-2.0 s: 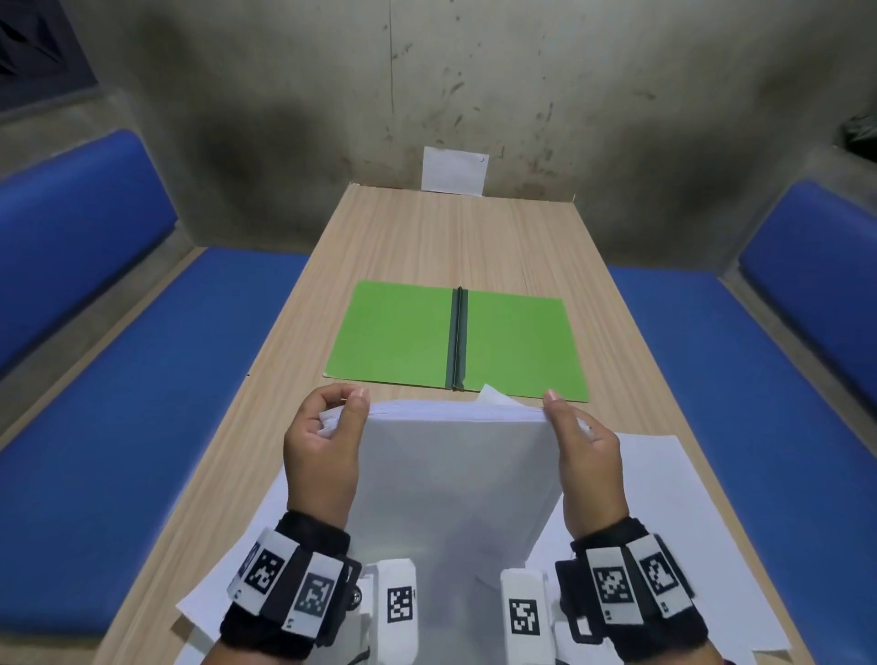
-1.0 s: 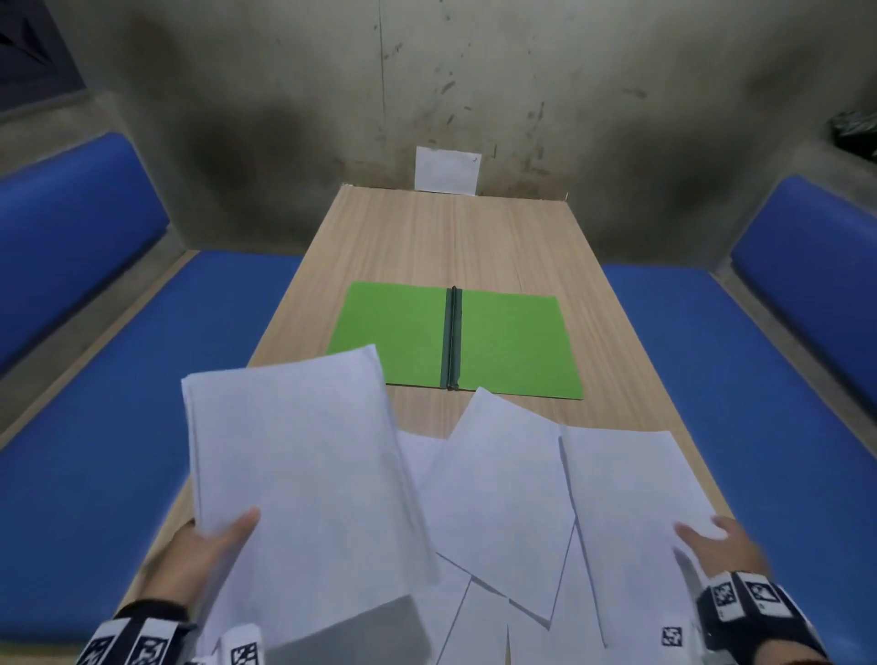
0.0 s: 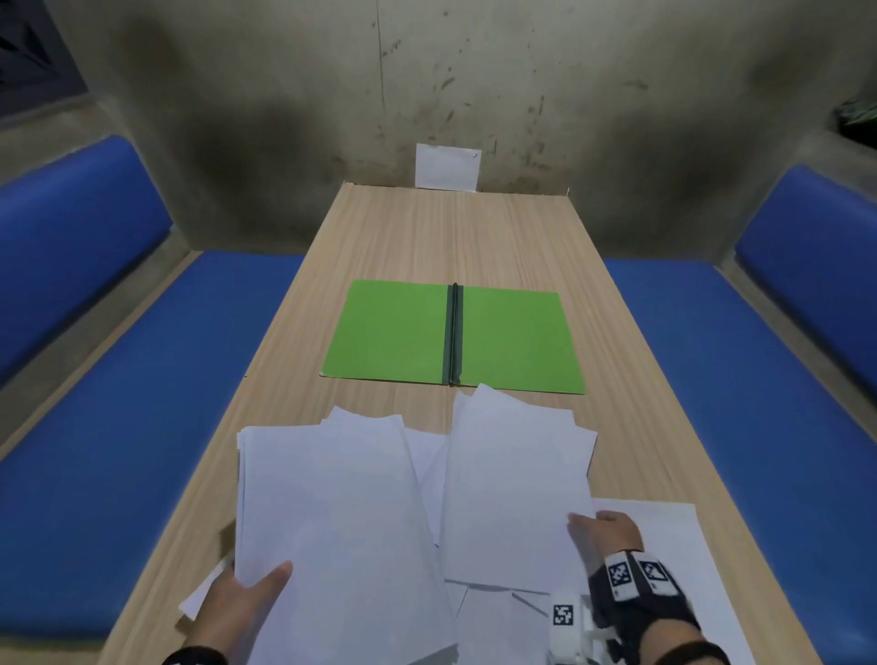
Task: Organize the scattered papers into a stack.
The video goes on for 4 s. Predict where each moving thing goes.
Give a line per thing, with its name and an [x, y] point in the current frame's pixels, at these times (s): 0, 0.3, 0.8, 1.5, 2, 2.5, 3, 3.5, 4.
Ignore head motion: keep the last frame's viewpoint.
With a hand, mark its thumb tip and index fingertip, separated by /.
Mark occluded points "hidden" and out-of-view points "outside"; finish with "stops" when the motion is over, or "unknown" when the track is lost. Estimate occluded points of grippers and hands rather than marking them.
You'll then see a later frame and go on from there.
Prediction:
stack of white papers: [340, 546] [351, 547] [353, 552] [358, 549] [387, 499] [458, 467] [468, 487] [460, 492] [495, 469]
small bunch of loose white sheets: [518, 494] [522, 479] [564, 565] [621, 457] [543, 416] hidden hidden hidden hidden
left hand: [294, 562]/[281, 551] [305, 562]/[291, 554] [300, 569]/[286, 560] [305, 562]/[294, 551] [353, 523]/[346, 504] [406, 482]/[394, 458] [403, 461]/[394, 413] [379, 453]/[385, 464] [419, 480]/[418, 472]
right hand: [569, 518]/[588, 520] [578, 513]/[572, 501] [654, 520]/[622, 491] [714, 441]/[703, 436] [571, 462]/[565, 443] [508, 501]/[508, 471] [550, 461]/[526, 433] [513, 489]/[516, 465] [556, 485]/[551, 486]

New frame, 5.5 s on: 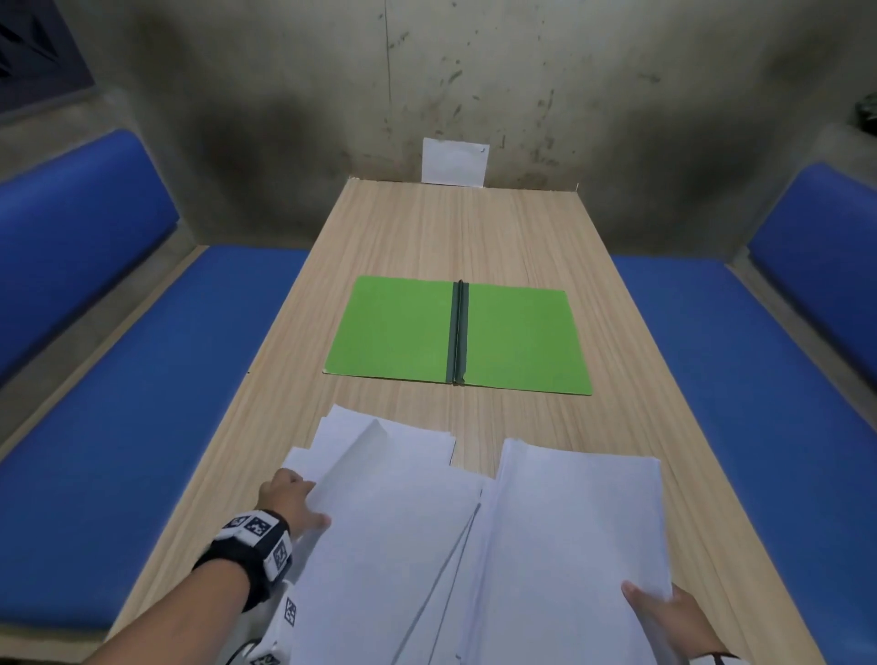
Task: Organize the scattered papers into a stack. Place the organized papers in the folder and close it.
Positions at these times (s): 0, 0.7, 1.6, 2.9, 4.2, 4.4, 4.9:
stack of white papers: [573, 559] [574, 558] [579, 557] [579, 471] [464, 393] [468, 416] [435, 463]
bunch of loose white sheets: [377, 542] [357, 509] [416, 541] [374, 527] [305, 363] hidden hidden
left hand: [329, 512]/[316, 497] [288, 446]/[280, 432] [393, 512]/[381, 505] [324, 508]/[304, 459] [384, 434]/[357, 404] [389, 445]/[370, 388] [345, 367]/[353, 363]
right hand: [618, 589]/[626, 582] [619, 589]/[630, 586] [627, 588]/[635, 581] [606, 506]/[598, 501] [520, 452]/[524, 428] [520, 458]/[523, 412] [536, 397]/[510, 390]

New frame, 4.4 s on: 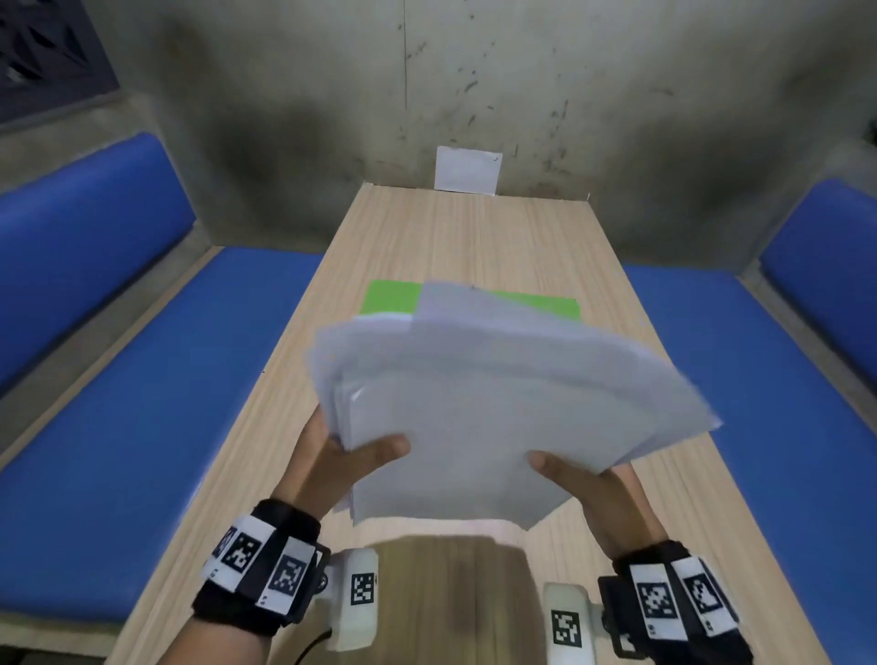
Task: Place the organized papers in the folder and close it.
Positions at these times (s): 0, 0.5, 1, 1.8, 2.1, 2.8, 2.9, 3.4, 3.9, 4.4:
stack of white papers: [486, 418] [458, 463] [453, 461] [457, 468] [449, 472] [482, 484] [493, 460] [474, 468] [466, 478] [464, 462]
left hand: [411, 445]/[390, 389] [373, 367]/[377, 364] [366, 456]/[347, 373] [403, 436]/[367, 366] [467, 448]/[463, 341] [401, 455]/[405, 436] [411, 434]/[405, 440] [396, 482]/[373, 427] [360, 420]/[350, 407] [376, 446]/[373, 440]
right hand: [538, 461]/[541, 417] [558, 400]/[530, 394] [502, 457]/[514, 419] [510, 483]/[513, 460] [499, 456]/[505, 460] [569, 480]/[563, 451] [564, 464]/[564, 452] [555, 457]/[557, 445] [574, 430]/[567, 453] [547, 470]/[544, 460]

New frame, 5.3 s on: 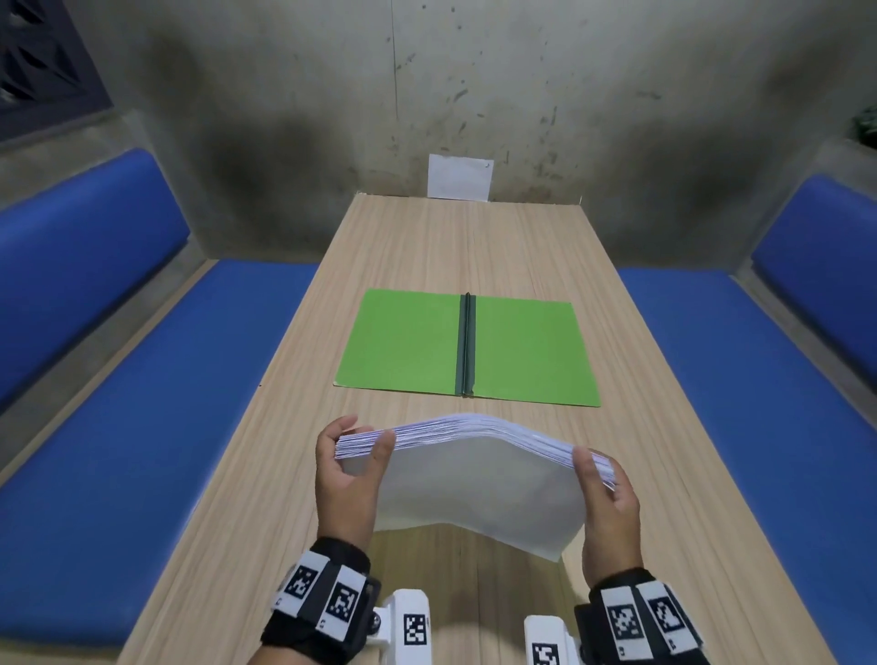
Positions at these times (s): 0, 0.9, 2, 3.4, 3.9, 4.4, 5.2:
stack of white papers: [473, 477] [478, 480] [486, 490] [523, 424] [536, 422] [548, 421] [521, 523]
green folder: [466, 346] [466, 346] [466, 346] [466, 346] [466, 343] [445, 439] [434, 526]
left hand: [394, 435]/[363, 415] [388, 479]/[374, 447] [431, 474]/[431, 450] [462, 445]/[457, 444] [465, 373]/[448, 352] [438, 497]/[426, 448] [333, 550]/[293, 511]
right hand: [577, 455]/[567, 453] [546, 507]/[557, 484] [559, 475]/[570, 434] unknown

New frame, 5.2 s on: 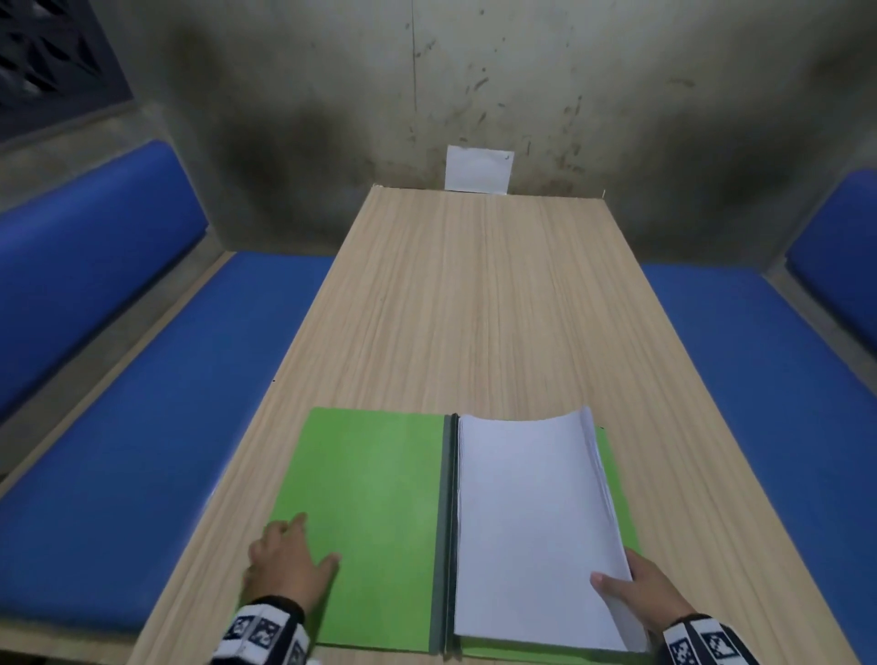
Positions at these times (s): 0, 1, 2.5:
stack of white papers: [537, 532] [609, 537] hidden
green folder: [447, 532] [537, 510] [475, 506]
left hand: [344, 553]/[304, 511] [550, 592]/[548, 560] [390, 554]/[381, 530]
right hand: [582, 580]/[588, 553] [631, 595]/[633, 588] [557, 570]/[558, 557]

